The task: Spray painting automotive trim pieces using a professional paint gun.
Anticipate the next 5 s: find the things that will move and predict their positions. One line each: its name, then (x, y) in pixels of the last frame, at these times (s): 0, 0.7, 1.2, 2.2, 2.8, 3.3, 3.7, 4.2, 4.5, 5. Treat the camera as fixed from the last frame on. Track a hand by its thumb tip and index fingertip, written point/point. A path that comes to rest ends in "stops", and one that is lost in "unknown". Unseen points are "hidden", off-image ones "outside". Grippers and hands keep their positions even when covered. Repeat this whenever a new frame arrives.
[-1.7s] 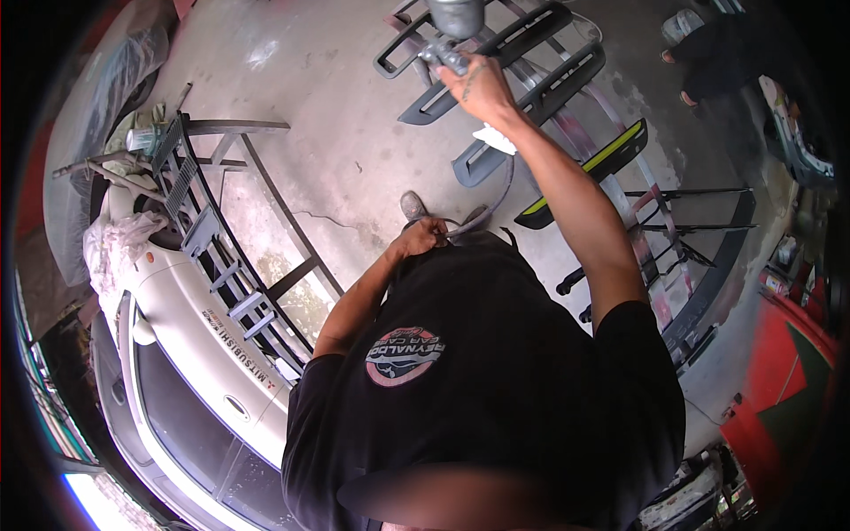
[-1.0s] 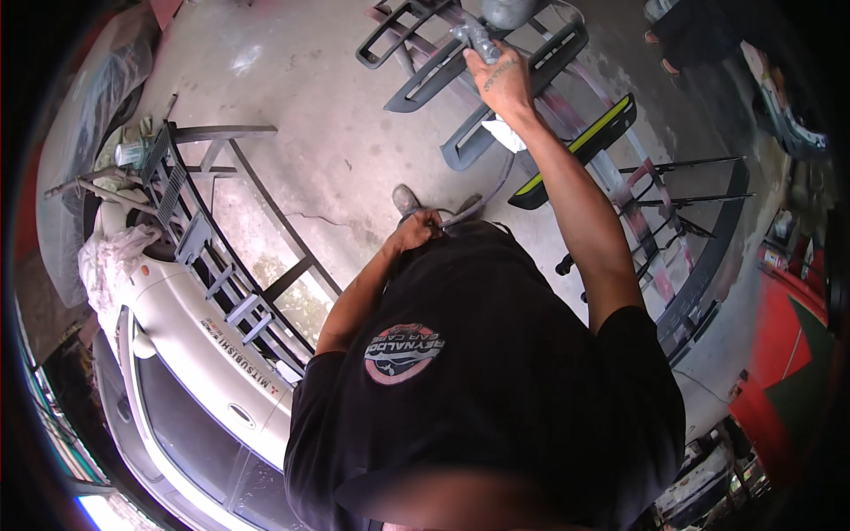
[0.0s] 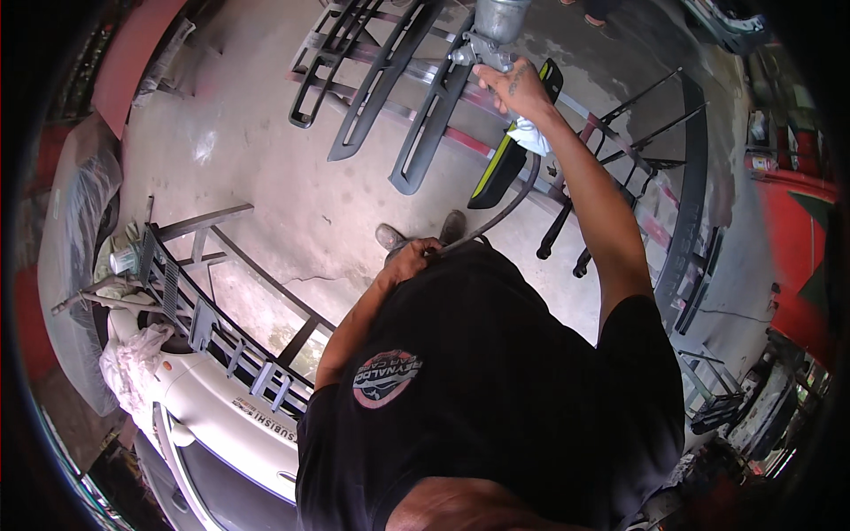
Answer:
metal spray gun with paint cup: (489, 42) (466, 68) (476, 4) (424, 30) (397, 119) (396, 161) (444, 139) (434, 161) (540, 88) (437, 189)
dark air hose: (491, 223) (505, 235) (497, 182) (502, 198) (489, 251) (479, 286) (453, 296) (495, 298) (528, 255) (519, 277)
left hand: (437, 260)/(440, 254) (440, 258)/(443, 250) (451, 242)/(453, 234) (447, 246)/(451, 238) (468, 234)/(478, 227) (453, 236)/(462, 227) (457, 228)/(466, 222) (487, 288)/(501, 280) (480, 292)/(484, 282) (455, 284)/(459, 278)
right hand: (474, 70)/(488, 85) (464, 97)/(479, 110) (463, 16)/(485, 32) (426, 56)/(444, 53) (400, 158)/(409, 152) (395, 201)/(405, 192) (419, 176)/(433, 173) (420, 202)/(434, 205) (510, 123)/(526, 133) (449, 226)/(460, 220)

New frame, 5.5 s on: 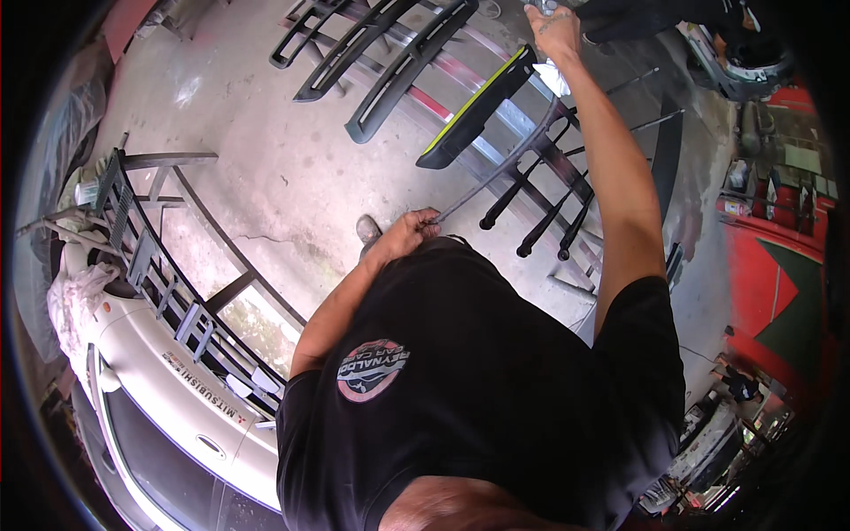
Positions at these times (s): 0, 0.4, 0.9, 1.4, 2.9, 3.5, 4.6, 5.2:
metal spray gun with paint cup: (545, 5) (479, 74) (522, 8) outside (370, 157) (390, 176) (324, 130) (319, 77)
dark air hose: (501, 169) (493, 238) (508, 183) (508, 173) (424, 298) (411, 303) (278, 230) (263, 169)
left hand: (439, 230)/(439, 224) (417, 251)/(419, 246) (437, 240)/(440, 232) (440, 225)/(443, 220) (354, 285)/(359, 277) (336, 289)/(343, 280) (244, 193)/(248, 191) (233, 133)/(234, 131)
right hand: (533, 9)/(552, 13) (470, 102)/(482, 105) (509, 27)/(523, 44) (493, 9)/(503, 19) (358, 197)/(385, 179) (368, 205)/(396, 185) (289, 154)/(308, 157) (283, 83)/(297, 90)

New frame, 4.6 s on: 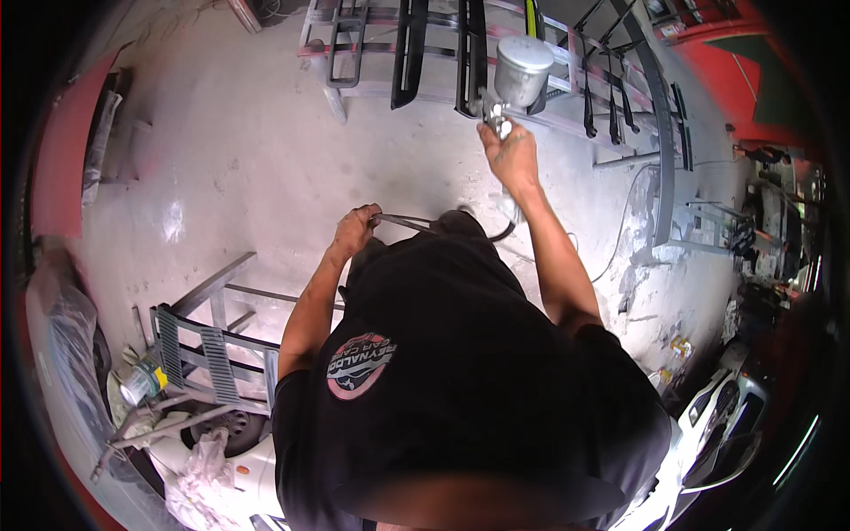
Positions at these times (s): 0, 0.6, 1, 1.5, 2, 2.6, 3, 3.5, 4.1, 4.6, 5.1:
metal spray gun with paint cup: (511, 96) (476, 54) (466, 72) (409, 118) outside (427, 107) outside (315, 29) outside (274, 58) (284, 35)
dark air hose: (438, 231) (369, 193) (346, 167) (289, 154) (298, 102) (289, 120) (275, 76) (248, 82) (268, 48) (234, 83) (227, 87)
left hand: (373, 222)/(377, 216) (305, 179)/(306, 176) (284, 152)/(287, 149) (284, 81)/(290, 81) (247, 83)/(251, 87) (255, 75)/(261, 77) (250, 58)/(256, 61) (258, 42)/(260, 45) (262, 32)/(263, 35) (255, 45)/(260, 50) (251, 49)/(257, 53)
right hand: (483, 128)/(493, 128) (434, 68)/(444, 73) (420, 71)/(423, 84) (385, 95)/(370, 111) outside (400, 81)/(399, 92) outside (313, 19)/(299, 33) outside (279, 45)/(268, 59) (274, 24)/(269, 36)

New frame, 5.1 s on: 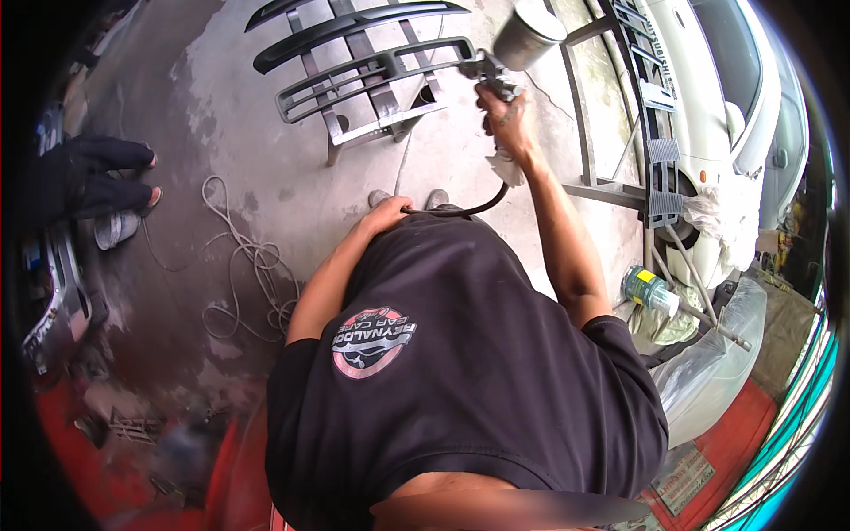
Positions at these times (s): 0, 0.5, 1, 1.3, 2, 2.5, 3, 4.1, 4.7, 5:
metal spray gun with paint cup: (505, 60) (462, 65) (439, 62) (435, 64) (342, 52) (351, 31) (327, 32) (415, 88) (470, 98) (472, 92)
dark air hose: (467, 212) (456, 214) (450, 215) (448, 215) (450, 190) (476, 143) (464, 136) (461, 227) (461, 239) (469, 234)
left hand: (412, 218)/(410, 212) (413, 221)/(412, 215) (420, 224)/(419, 220) (424, 229)/(423, 226) (427, 209)/(429, 207) (461, 169)/(461, 166) (463, 160)/(466, 155) (424, 236)/(425, 230) (411, 247)/(411, 243) (418, 242)/(416, 236)
right hand: (479, 91)/(483, 102) (442, 99)/(446, 96) (429, 102)/(432, 94) (418, 102)/(420, 96) (351, 93)/(367, 95) (372, 53)/(364, 48) (348, 48)/(359, 54) (408, 132)/(411, 117) (453, 133)/(453, 136) (463, 130)/(462, 129)

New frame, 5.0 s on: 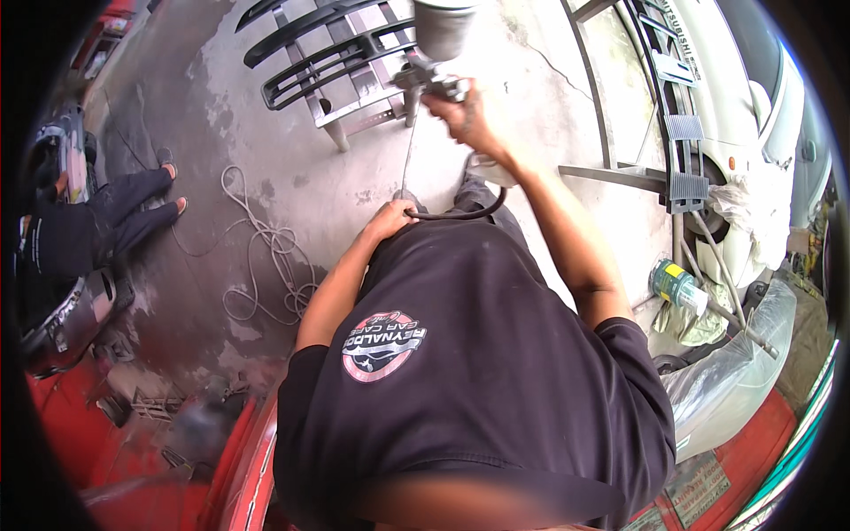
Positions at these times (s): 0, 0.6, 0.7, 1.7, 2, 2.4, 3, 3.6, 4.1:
metal spray gun with paint cup: (433, 60) (519, 20) (520, 8) (474, 5) outside outside outside outside outside
dark air hose: (467, 215) (545, 169) (539, 160) (513, 161) (531, 125) (522, 62) (510, 37) (506, 4) outside
left hand: (413, 223)/(412, 217) (494, 181)/(489, 176) (494, 181)/(489, 175) (483, 168)/(483, 165) (486, 144)/(482, 144) (490, 102)/(486, 103) (519, 67)/(515, 68) (510, 47)/(507, 49) (511, 30)/(505, 33)
right hand: (425, 99)/(429, 100) (523, 50)/(525, 51) (519, 33)/(516, 31) (471, 33)/(476, 27) (460, 3)/outside outside outside outside outside

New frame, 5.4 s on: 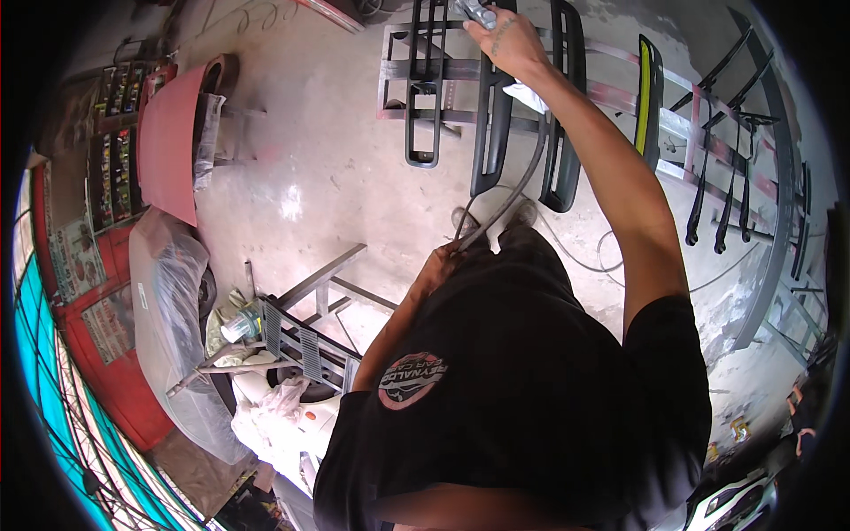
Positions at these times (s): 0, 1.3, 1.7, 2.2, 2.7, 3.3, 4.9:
metal spray gun with paint cup: (475, 12) outside (424, 27) outside (383, 5) (395, 71) (391, 80)
dark air hose: (510, 199) (503, 181) (478, 220) (463, 194) (453, 193) (460, 249) (348, 186)
left hand: (463, 252)/(469, 249) (443, 236)/(449, 236) (403, 236)/(410, 230) (391, 226)/(401, 224) (386, 228)/(397, 224) (378, 213)/(390, 210) (324, 136)/(329, 133)
right hand: (467, 26)/(486, 24) (433, 14)/(453, 2) (416, 62)/(435, 54) (392, 29)/(413, 19) (376, 37)/(396, 30) (386, 104)/(403, 96) (362, 86)/(386, 91)

